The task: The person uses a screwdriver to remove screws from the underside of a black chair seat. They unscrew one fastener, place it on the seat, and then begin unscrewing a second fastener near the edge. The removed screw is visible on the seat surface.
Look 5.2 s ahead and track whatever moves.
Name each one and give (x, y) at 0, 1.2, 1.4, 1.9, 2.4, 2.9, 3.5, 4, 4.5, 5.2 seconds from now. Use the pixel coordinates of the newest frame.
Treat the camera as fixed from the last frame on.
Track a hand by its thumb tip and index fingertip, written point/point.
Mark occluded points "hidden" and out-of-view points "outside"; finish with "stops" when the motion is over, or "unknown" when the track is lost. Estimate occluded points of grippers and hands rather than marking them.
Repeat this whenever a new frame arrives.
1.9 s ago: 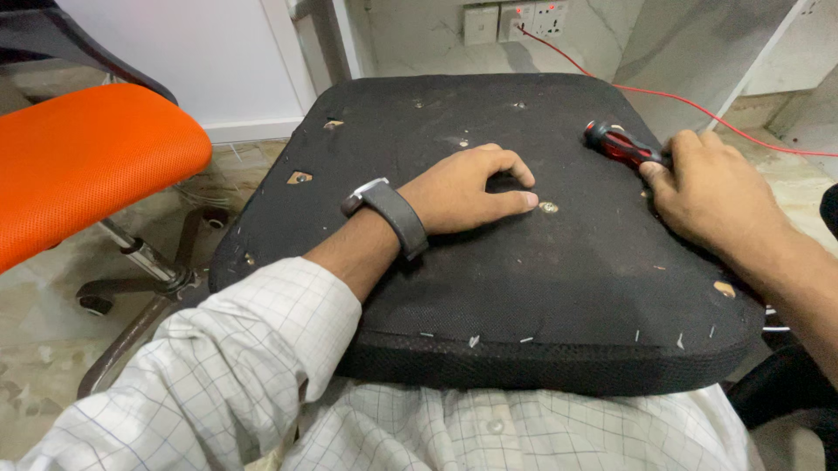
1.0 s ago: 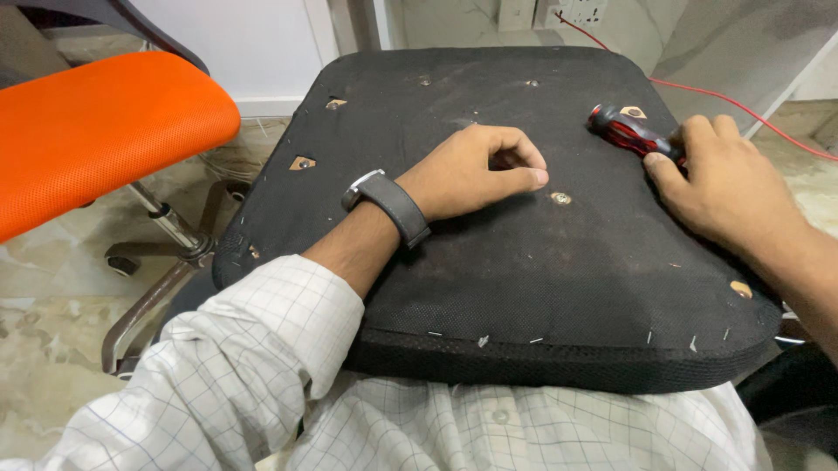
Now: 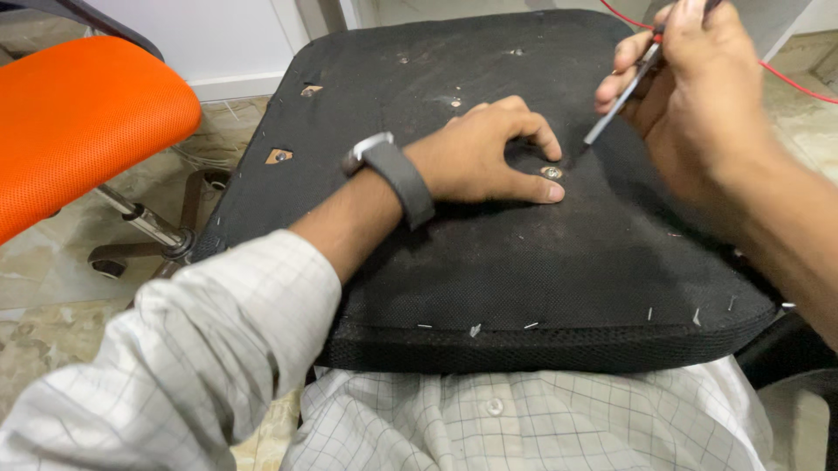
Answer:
red and black screwdriver: (659, 42) (602, 57) (611, 53) (611, 36) (621, 34) (614, 34) (552, 38) (588, 34) (561, 37) (576, 35)
left hand: (555, 200)/(552, 162) (558, 170)/(545, 161) (557, 170)/(546, 152) (538, 141)/(550, 142) (549, 126)/(550, 137) (563, 127)/(567, 119) (579, 85)/(571, 82) (573, 88)/(566, 111) (579, 93)/(559, 103) (567, 79)/(559, 74)
right hand: outside/(664, 25) (579, 99)/(575, 72) (578, 114)/(578, 118) (580, 106)/(571, 121) (585, 107)/(551, 118) (579, 109)/(566, 127) (561, 133)/(548, 147) (561, 138)/(575, 130) (560, 145)/(560, 123) (574, 119)/(550, 130)

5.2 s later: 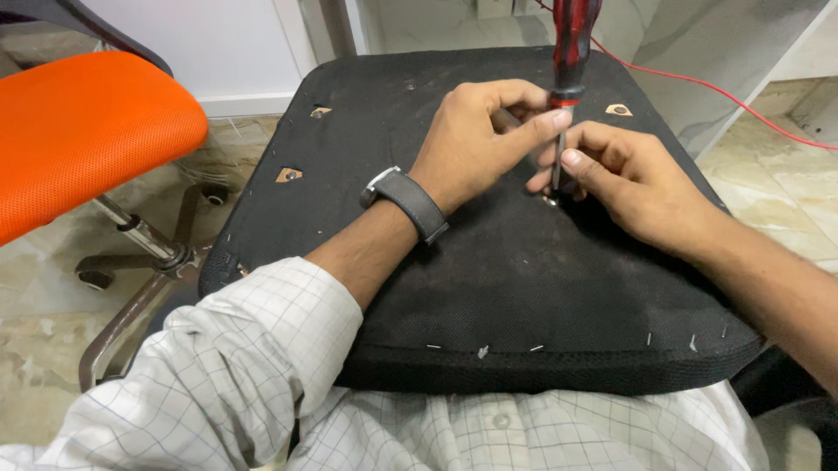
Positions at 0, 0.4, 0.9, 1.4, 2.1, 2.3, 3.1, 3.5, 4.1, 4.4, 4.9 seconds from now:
red and black screwdriver: (567, 81) (559, 77) (563, 82) (555, 73) (501, 86) (494, 90) (549, 70) (641, 65) (655, 70) (616, 83) (607, 81)
left hand: (559, 120)/(552, 114) (566, 82)/(561, 72) (557, 74)/(556, 76) (567, 91)/(557, 78) (558, 89)/(547, 86) (554, 86)/(547, 89) (578, 140)/(543, 88) (548, 195)/(536, 183) (555, 205)/(552, 184) (554, 209)/(552, 185) (551, 197)/(542, 188)
right hand: (566, 155)/(543, 164) (556, 168)/(557, 167) (552, 170)/(560, 172) (555, 163)/(541, 181) (544, 177)/(541, 167) (541, 178)/(540, 188) (552, 159)/(546, 156) (572, 137)/(569, 143) (602, 115)/(590, 139) (577, 140)/(575, 159) (563, 142)/(566, 166)

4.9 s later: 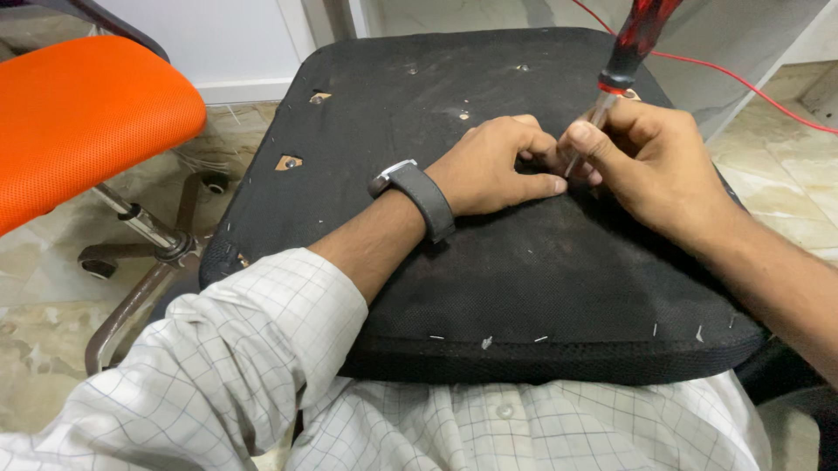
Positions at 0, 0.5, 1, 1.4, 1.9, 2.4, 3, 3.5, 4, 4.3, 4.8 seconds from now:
red and black screwdriver: (621, 68) (649, 89) (627, 83) (603, 80) (595, 73) (616, 69) (631, 74) (614, 71) (603, 75) (611, 69) (608, 67)
right hand: (574, 131)/(576, 157) (593, 120)/(609, 99) (586, 121)/(586, 111) (580, 134)/(593, 124) (579, 132)/(575, 132) (583, 129)/(590, 141) (595, 123)/(585, 128) (596, 115)/(593, 128) (580, 134)/(586, 135) stops

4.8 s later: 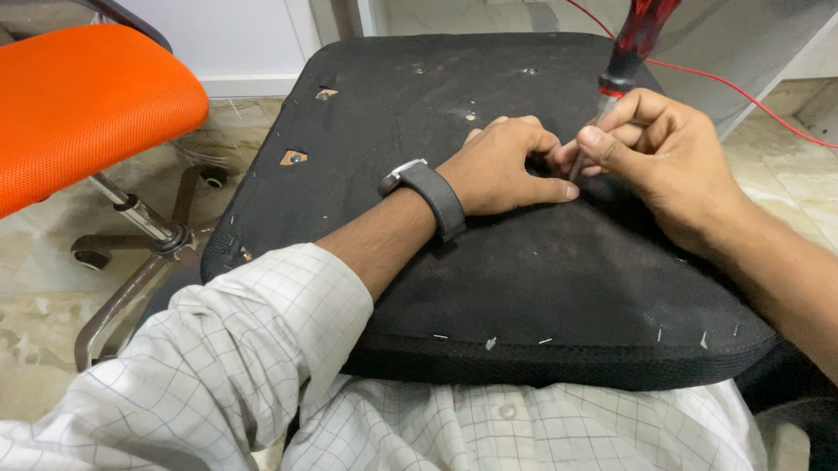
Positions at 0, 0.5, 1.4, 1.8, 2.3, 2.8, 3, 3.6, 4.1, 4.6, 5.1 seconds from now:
red and black screwdriver: (619, 72) (620, 64) (618, 73) (611, 76) (612, 68) (623, 65) (623, 66) (637, 73) (626, 75) (636, 77) (613, 83)
left hand: (574, 196)/(555, 176) (574, 193)/(552, 182) (574, 197)/(552, 180) (577, 193)/(550, 173) (575, 190)/(551, 177) (578, 199)/(554, 139) (578, 195)/(560, 138) (573, 196)/(555, 180) (572, 198)/(558, 183) (574, 198)/(567, 171) (570, 198)/(565, 169)
right hand: (592, 135)/(595, 137) (593, 133)/(575, 136) (587, 143)/(591, 144) (585, 145)/(575, 159) (588, 140)/(594, 137) (598, 127)/(583, 135) (594, 131)/(599, 135) (593, 127)/(609, 137) (594, 127)/(597, 126) (593, 128)/(604, 136) (588, 133)/(589, 125)

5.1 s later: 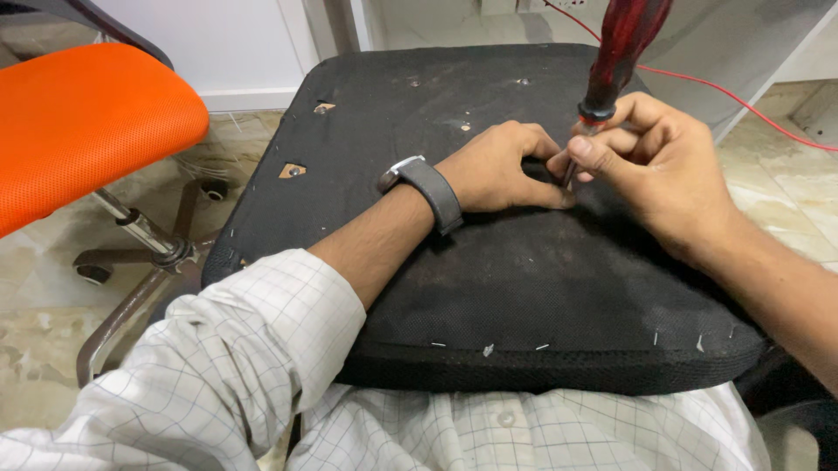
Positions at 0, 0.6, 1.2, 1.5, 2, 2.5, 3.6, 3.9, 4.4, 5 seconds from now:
red and black screwdriver: (602, 94) (610, 85) (604, 92) (605, 83) (615, 81) (611, 77) (606, 78) (613, 75) (621, 85) (605, 93)
right hand: (580, 143)/(581, 135) (581, 144)/(591, 145) (578, 150)/(584, 155) (585, 141)/(581, 151) (591, 136)/(571, 140) (584, 143)/(586, 145) (591, 143)/(591, 141) (595, 141)/(581, 146) (585, 143)/(593, 153) (571, 155)/(580, 158)

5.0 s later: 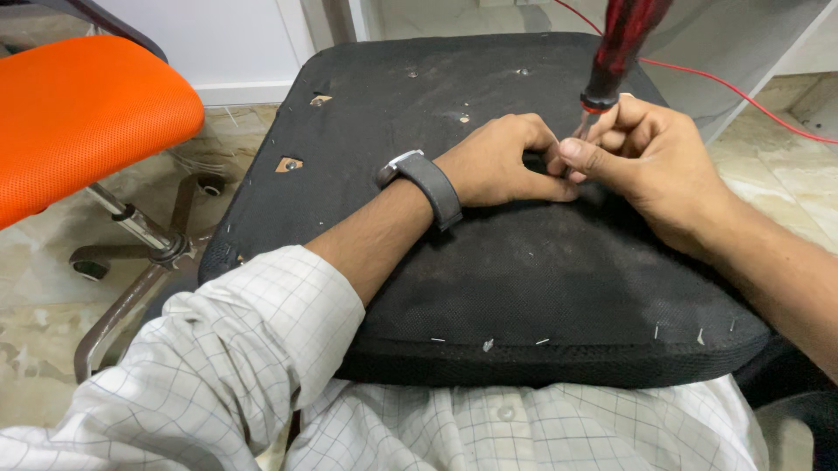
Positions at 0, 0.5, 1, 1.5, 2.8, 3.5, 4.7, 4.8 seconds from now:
red and black screwdriver: (605, 82) (608, 67) (611, 74) (615, 78) (620, 74) (629, 79) (602, 70) (595, 76)
right hand: (570, 147)/(580, 150) (588, 136)/(584, 139) (584, 138)/(565, 147) (580, 143)/(586, 150) (584, 137)/(588, 145) (589, 130)/(590, 146) (589, 134)/(576, 143) (581, 137)/(570, 146)

